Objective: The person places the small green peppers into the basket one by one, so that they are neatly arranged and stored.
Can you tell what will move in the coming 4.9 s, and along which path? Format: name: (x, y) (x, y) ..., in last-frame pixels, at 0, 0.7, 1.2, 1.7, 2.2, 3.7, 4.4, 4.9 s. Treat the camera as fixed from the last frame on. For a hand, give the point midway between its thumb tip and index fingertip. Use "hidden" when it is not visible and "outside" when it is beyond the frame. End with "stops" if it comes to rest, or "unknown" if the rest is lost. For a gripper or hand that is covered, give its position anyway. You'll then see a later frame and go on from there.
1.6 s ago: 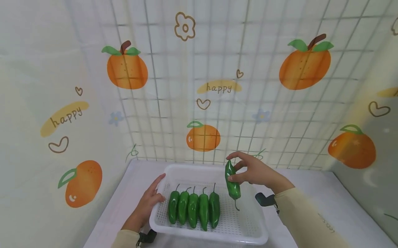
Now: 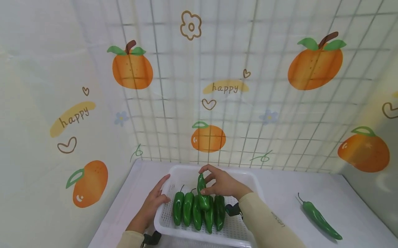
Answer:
small green pepper: (203, 193) (203, 197) (206, 200) (207, 202) (208, 206) stops
small green pepper: (209, 216) (213, 214) (219, 214) (220, 215) stops
small green pepper: (220, 212) (225, 214) (229, 214) (231, 215) (234, 215) stops
right hand: (213, 180) (213, 185) (215, 187) (217, 189) (218, 193) (219, 192) (226, 188) (258, 193)

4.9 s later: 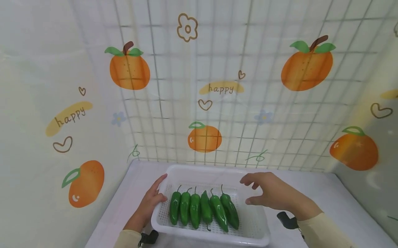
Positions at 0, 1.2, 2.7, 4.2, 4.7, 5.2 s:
small green pepper: hidden (311, 213) (306, 213) (290, 212) (277, 195) (253, 180)
right hand: (253, 191) (309, 208) (309, 210) (293, 199) (282, 183) (260, 169)

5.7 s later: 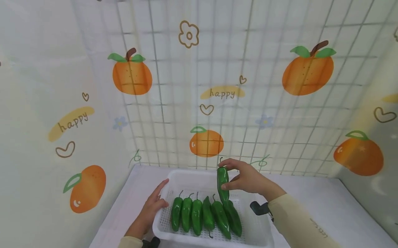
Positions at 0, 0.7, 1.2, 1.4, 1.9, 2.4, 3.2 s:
small green pepper: (208, 214) (208, 214) (211, 217) (212, 217) (216, 217) (219, 218) (221, 219)
small green pepper: (223, 185) (202, 196) (201, 199) (203, 201) (205, 205) (207, 210) hidden
small green pepper: (221, 218) (221, 218) (221, 218) (223, 219) (228, 219) (232, 219) (235, 221)
right hand: (231, 174) (211, 186) (211, 190) (213, 191) (215, 195) (217, 199) unknown

